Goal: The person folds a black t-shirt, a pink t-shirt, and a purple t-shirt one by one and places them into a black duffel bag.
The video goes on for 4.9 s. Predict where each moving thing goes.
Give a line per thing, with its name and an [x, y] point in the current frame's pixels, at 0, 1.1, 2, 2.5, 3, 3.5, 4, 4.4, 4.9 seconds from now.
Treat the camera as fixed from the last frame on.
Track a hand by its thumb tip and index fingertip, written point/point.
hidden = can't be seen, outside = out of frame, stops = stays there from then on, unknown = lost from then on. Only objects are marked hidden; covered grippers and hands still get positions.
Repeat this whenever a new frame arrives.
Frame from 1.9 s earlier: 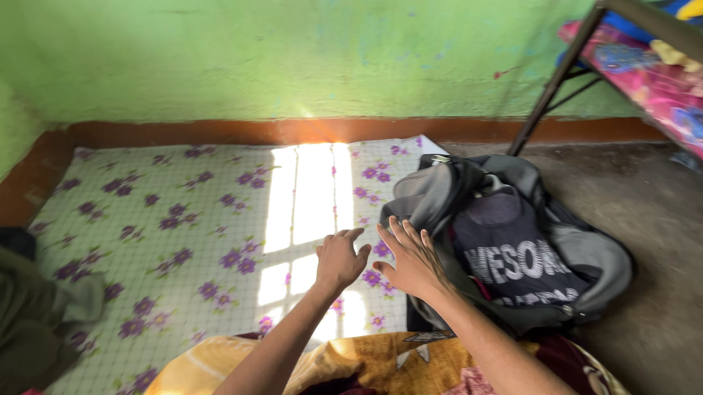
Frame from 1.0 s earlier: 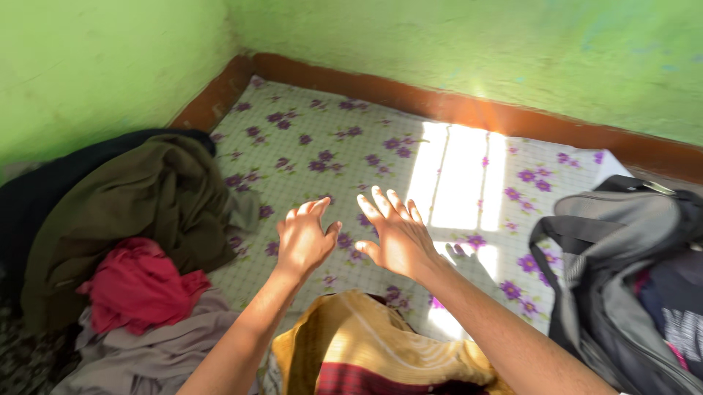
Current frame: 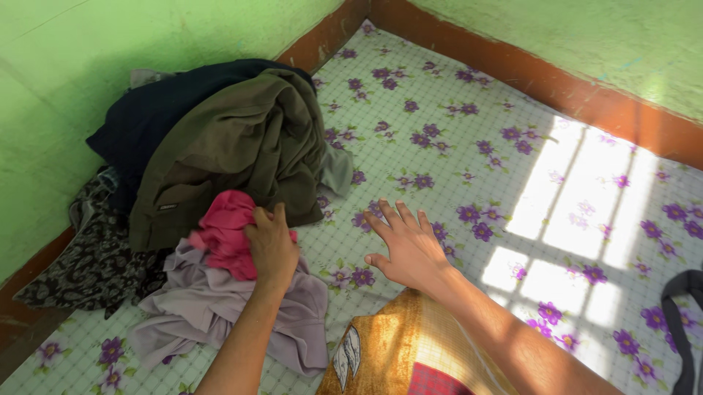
pink t-shirt: [228, 233] outside outside outside outside outside outside outside outside
left hand: [286, 240]/[281, 207] outside outside outside outside outside outside outside outside
right hand: [368, 261]/[368, 211] outside unknown

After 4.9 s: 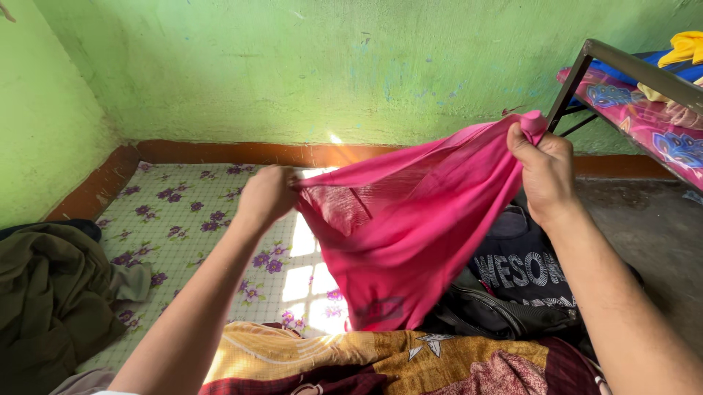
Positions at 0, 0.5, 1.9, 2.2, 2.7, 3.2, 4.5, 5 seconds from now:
pink t-shirt: [406, 219] [365, 253] [373, 273] [397, 254] [366, 254] [367, 241] [400, 261] [371, 242]
left hand: [300, 187]/[297, 187] [390, 176]/[407, 161] [397, 209]/[396, 186] [358, 213]/[353, 208] [390, 207]/[372, 191] [378, 153]/[373, 147] [376, 194]/[365, 168] [364, 162]/[375, 149]
right hand: [512, 130]/[510, 155] [396, 224]/[402, 182] [414, 212]/[399, 193] [435, 188]/[418, 176] [412, 183]/[394, 169] [383, 240]/[387, 190] [400, 194]/[404, 183] [422, 217]/[416, 198]

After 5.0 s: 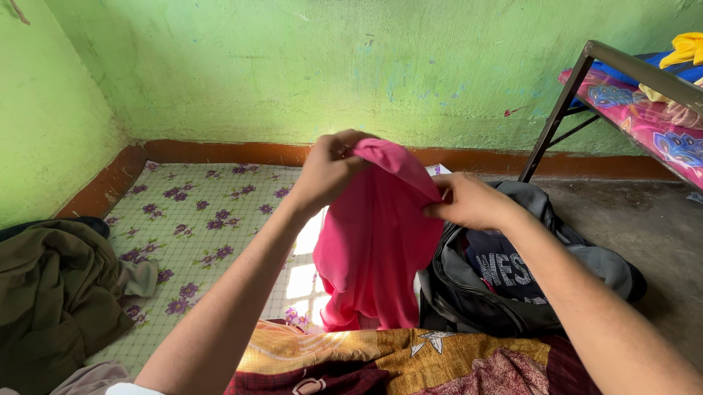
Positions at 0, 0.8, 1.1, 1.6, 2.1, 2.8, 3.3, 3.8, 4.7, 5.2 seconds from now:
pink t-shirt: [376, 236] [360, 218] [356, 218] [387, 195] [376, 183] [375, 176] [365, 188] [367, 210] [379, 192] [376, 214]
left hand: [370, 157]/[380, 145] [363, 153]/[384, 117] [358, 133]/[375, 122] [300, 127]/[295, 139] [261, 112]/[261, 118] [245, 101]/[248, 94] [204, 101]/[219, 78] [219, 92]/[231, 80] [232, 73]/[231, 77] [414, 102]/[394, 80]
right hand: [426, 212]/[420, 193] [416, 245]/[401, 229] [432, 216]/[420, 209] [503, 101]/[494, 101] [483, 107]/[482, 119] [524, 94]/[514, 104] [476, 130]/[484, 128] [475, 156]/[467, 149] [525, 122]/[523, 109] [404, 114]/[397, 107]

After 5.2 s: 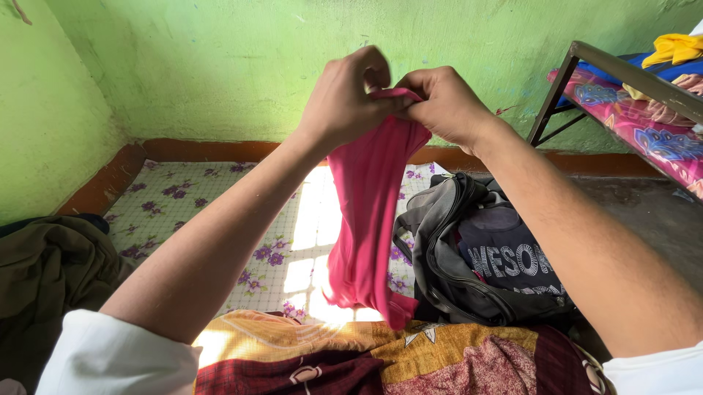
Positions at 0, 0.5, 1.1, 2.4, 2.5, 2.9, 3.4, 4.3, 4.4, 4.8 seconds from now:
pink t-shirt: [368, 208] [380, 192] [384, 219] [395, 177] [399, 176] [381, 191] [393, 191] [384, 197] [387, 198] [371, 202]
left hand: [403, 101]/[384, 79] [351, 75]/[363, 71] [388, 101]/[385, 96] [310, 82]/[304, 104] [306, 76]/[308, 87] [326, 130]/[307, 105] [254, 91]/[260, 97] [252, 129]/[228, 118] [235, 122]/[233, 112] [240, 103]/[237, 102]
right hand: [394, 112]/[388, 105] [399, 139]/[398, 123] [371, 153]/[386, 132] [489, 95]/[473, 102] [474, 115]/[471, 110] [499, 89]/[496, 82] [501, 67]/[511, 67] [532, 82]/[535, 85] [529, 92]/[523, 95] [496, 117]/[491, 116]

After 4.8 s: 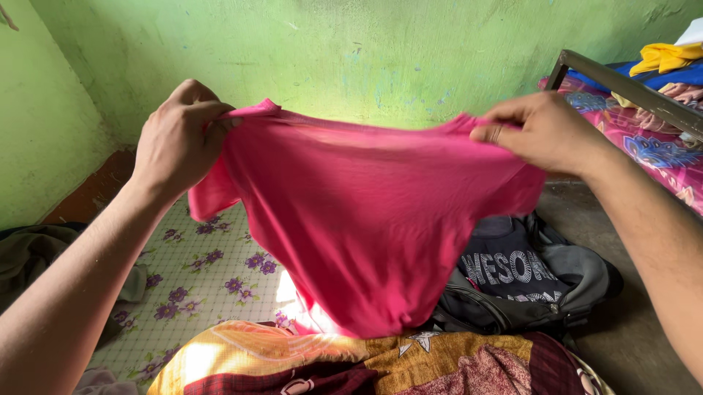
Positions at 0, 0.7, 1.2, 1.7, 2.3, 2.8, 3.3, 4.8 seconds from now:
pink t-shirt: [362, 214] [354, 207] [386, 196] [381, 231] [390, 244] [401, 231] [409, 227] [422, 233]
left hand: [232, 116]/[229, 115] [226, 96]/[223, 95] [255, 113]/[260, 112] [302, 140]/[300, 127] [373, 163]/[371, 156] [394, 204]/[394, 191] [405, 192]/[392, 163] [331, 168]/[341, 181]
right hand: [486, 129]/[480, 129] [484, 139]/[476, 128] [520, 122]/[510, 115] [466, 166]/[449, 160] [427, 222]/[407, 163] [435, 162]/[420, 148] [439, 170]/[427, 159] [499, 169]/[481, 160]

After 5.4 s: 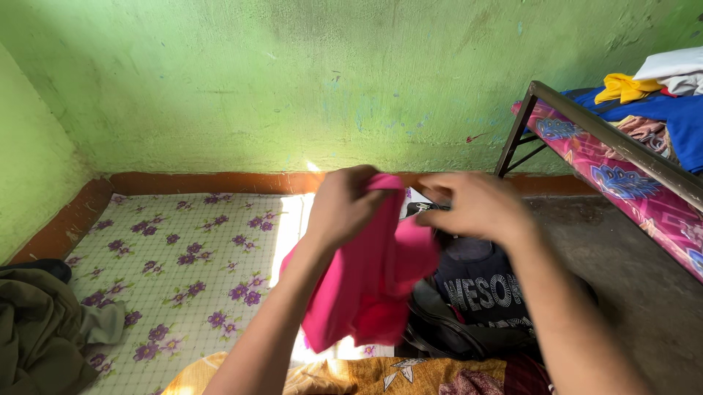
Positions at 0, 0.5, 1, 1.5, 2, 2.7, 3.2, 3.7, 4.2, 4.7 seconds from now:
pink t-shirt: [362, 269] [398, 258] [392, 264] [396, 247] [366, 272] [402, 254] [394, 242] [365, 260] [370, 251] [383, 239]
left hand: [388, 187]/[384, 180] [320, 218]/[317, 208] [321, 181]/[325, 182] [311, 181]/[318, 180] [336, 190]/[342, 175] [341, 264]/[332, 257] [304, 216]/[300, 217] [295, 206]/[295, 205] [287, 225]/[276, 222] [278, 224]/[272, 221]
right hand: [419, 225]/[417, 186] [431, 183]/[422, 185] [432, 224]/[417, 218] [430, 200]/[416, 188] [388, 225]/[372, 183] [458, 170]/[446, 169] [451, 152]/[439, 141] [431, 186]/[414, 172] [472, 176]/[465, 168] [487, 146]/[482, 140]

